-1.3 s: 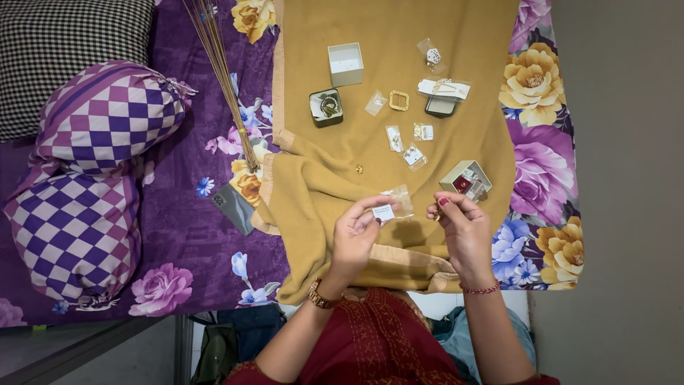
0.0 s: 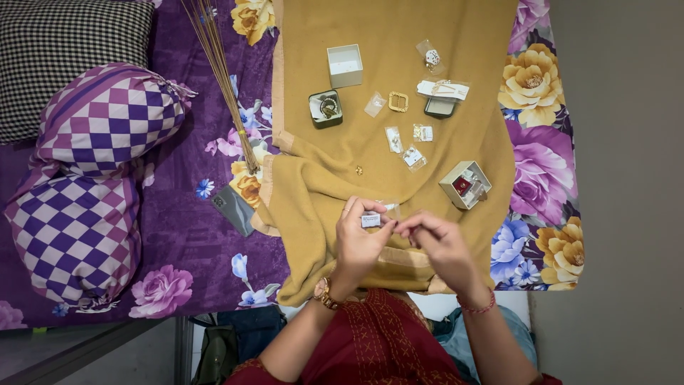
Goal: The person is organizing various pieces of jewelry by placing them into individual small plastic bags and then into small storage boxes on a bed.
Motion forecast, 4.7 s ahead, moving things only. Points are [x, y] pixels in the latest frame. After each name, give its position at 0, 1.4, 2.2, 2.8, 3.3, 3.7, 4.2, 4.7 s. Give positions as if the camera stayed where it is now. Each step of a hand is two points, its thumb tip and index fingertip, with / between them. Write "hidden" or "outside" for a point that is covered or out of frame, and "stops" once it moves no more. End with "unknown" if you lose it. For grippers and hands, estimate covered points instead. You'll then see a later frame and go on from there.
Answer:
small clear plastic bag: [383, 213] [387, 210] [388, 212] [388, 206] [389, 210] [388, 209] [386, 213] [358, 200]
small white earring card: [371, 220] [374, 220] [377, 218] [377, 209] [377, 212] [380, 212] [387, 220] [402, 207]
left hand: [391, 222]/[381, 211] [391, 221]/[387, 209] [381, 227]/[393, 205] [368, 210]/[367, 202] [370, 212]/[369, 203] [373, 212]/[373, 202] [379, 220]/[378, 213] [343, 208]/[342, 201]
right hand: [414, 233]/[397, 231] [411, 215]/[407, 211] [399, 221]/[401, 217] [401, 215]/[403, 206] [401, 218]/[397, 209] [399, 218]/[394, 207] [392, 223]/[392, 215] [412, 208]/[409, 205]

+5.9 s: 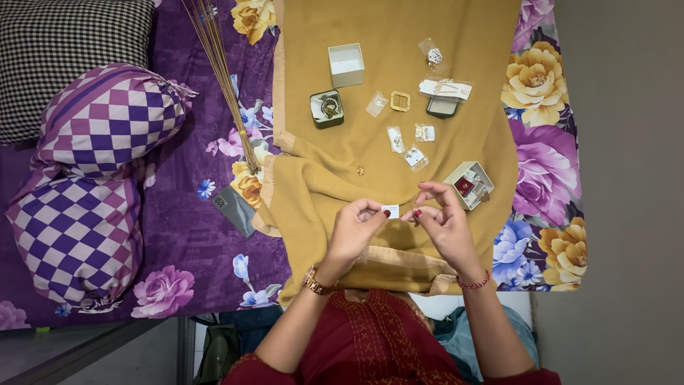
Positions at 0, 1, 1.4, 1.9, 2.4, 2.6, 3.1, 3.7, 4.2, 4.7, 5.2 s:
small white earring card: [390, 212] [400, 206] [406, 208] [404, 206] [377, 197] [361, 191] [343, 170] [343, 160] [367, 172] [387, 185] [401, 194]
gold dangling earring: [360, 170] [360, 170] [360, 170] [360, 170] [360, 170] [360, 170] hidden hidden [393, 159] [406, 200] [398, 213]
left hand: [388, 216]/[387, 212] [395, 213]/[396, 210] [401, 217]/[403, 213] [402, 215]/[405, 211] [375, 204]/[377, 199] [358, 201]/[358, 196] [339, 176]/[338, 168] [342, 164]/[340, 157] [361, 179]/[361, 169] [378, 193]/[378, 183] [398, 205]/[398, 196]
right hand: [418, 216]/[421, 183] [413, 211]/[422, 195] [418, 209]/[432, 201] [411, 210]/[422, 209] [398, 208]/[398, 203] [407, 192]/[405, 189] [354, 186]/[353, 173] [373, 182]/[372, 183] [398, 159]/[399, 145] [410, 197]/[412, 192] [411, 206]/[412, 204]

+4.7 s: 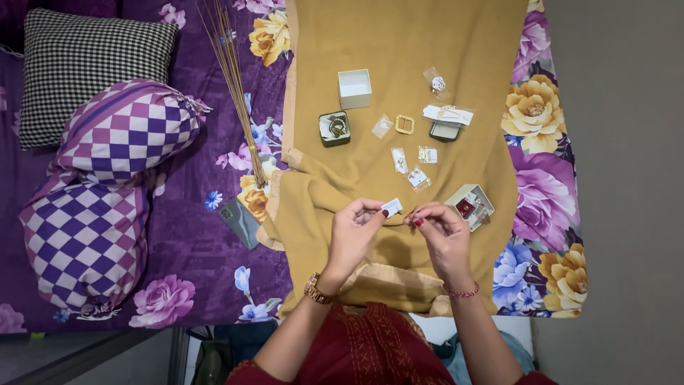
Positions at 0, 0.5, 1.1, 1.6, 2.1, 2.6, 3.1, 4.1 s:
small white earring card: [392, 207] [406, 218] [406, 219] [412, 223] [411, 227] [411, 222] stops
left hand: [384, 216]/[384, 206] [403, 228]/[403, 220] [402, 228]/[403, 220] [405, 234]/[409, 225] [404, 235]/[411, 227] [406, 231]/[411, 224] [404, 232]/[407, 223] [403, 225]/[404, 218]
right hand: [414, 221]/[417, 216] [416, 230]/[417, 228] [411, 232]/[413, 226] [418, 230]/[425, 225] [417, 230]/[426, 230] [410, 232]/[412, 228] stops

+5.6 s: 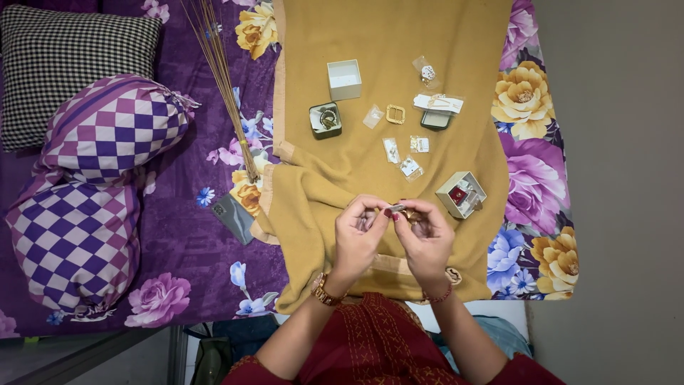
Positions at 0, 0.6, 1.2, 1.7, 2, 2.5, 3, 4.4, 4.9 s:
gold dangling earring: [409, 215] [414, 216] [405, 214] [398, 212] [394, 210] [395, 213] [396, 212] stops
right hand: [394, 216]/[404, 201] [397, 214]/[406, 209] [390, 216]/[401, 207] [394, 217]/[403, 205] [398, 215]/[408, 203] [392, 224]/[396, 216] stops

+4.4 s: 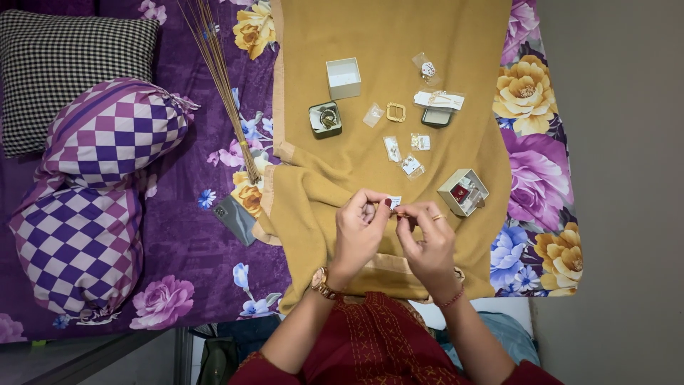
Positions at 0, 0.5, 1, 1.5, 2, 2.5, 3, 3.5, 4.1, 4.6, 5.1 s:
small white earring card: [394, 201] [395, 200] [392, 199] [399, 210] [408, 204] [410, 204] [415, 204] [432, 196] [434, 202] [429, 204] [419, 205]
gold dangling earring: [397, 213] [399, 214] [393, 210] [397, 220] [409, 219] [411, 222] [409, 220] [423, 209] [426, 213] [420, 217] [412, 220]
gold dangling earring: hidden [394, 213] [389, 210] [392, 220] [402, 218] [404, 221] [399, 216] [415, 202] [417, 203] [412, 208] [403, 212]
left hand: [388, 205]/[390, 203] [384, 202]/[387, 200] [382, 200]/[385, 197] [393, 206]/[395, 202] [405, 229]/[400, 205] [397, 226]/[399, 216] [389, 210]/[391, 201] [349, 194]/[362, 199] [351, 197]/[361, 200] stops
right hand: [403, 217]/[395, 211] [400, 221]/[399, 213] [387, 226]/[401, 197] [403, 207]/[400, 205] [416, 202]/[414, 202] [419, 201]/[416, 200] [428, 203]/[425, 202] [436, 194]/[422, 194] [437, 202]/[414, 193] [433, 206]/[410, 198] [428, 205]/[412, 194]

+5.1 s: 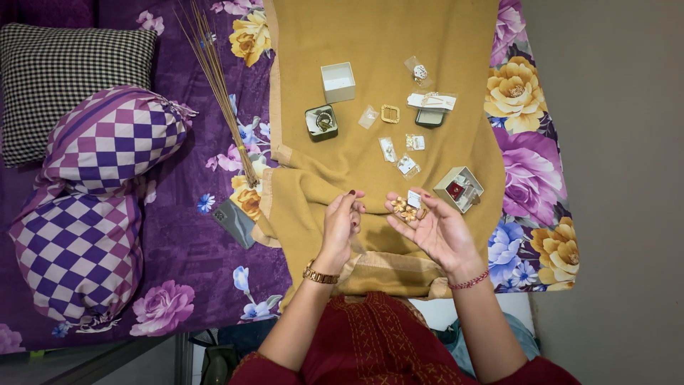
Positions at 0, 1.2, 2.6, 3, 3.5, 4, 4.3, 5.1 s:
small clear plastic bag: hidden [391, 217] [391, 223] [387, 241] [381, 231] [379, 227] [376, 217] [380, 218]
gold dangling earring: [400, 206] hidden [416, 210] [408, 209] [398, 209] [397, 205] [395, 204] [392, 209]
left hand: [352, 194]/[361, 194] [389, 207]/[386, 199] [396, 221]/[393, 207] [390, 233]/[402, 226] [389, 220]/[394, 203] [387, 221]/[394, 204] [388, 218]/[392, 201] [385, 223]/[393, 202]
right hand: [423, 198]/[408, 188] [398, 205]/[397, 203] [404, 217]/[400, 206] [403, 222]/[399, 215] [411, 213]/[412, 192] [409, 208]/[404, 192] [408, 209]/[402, 197] [408, 212]/[399, 202]

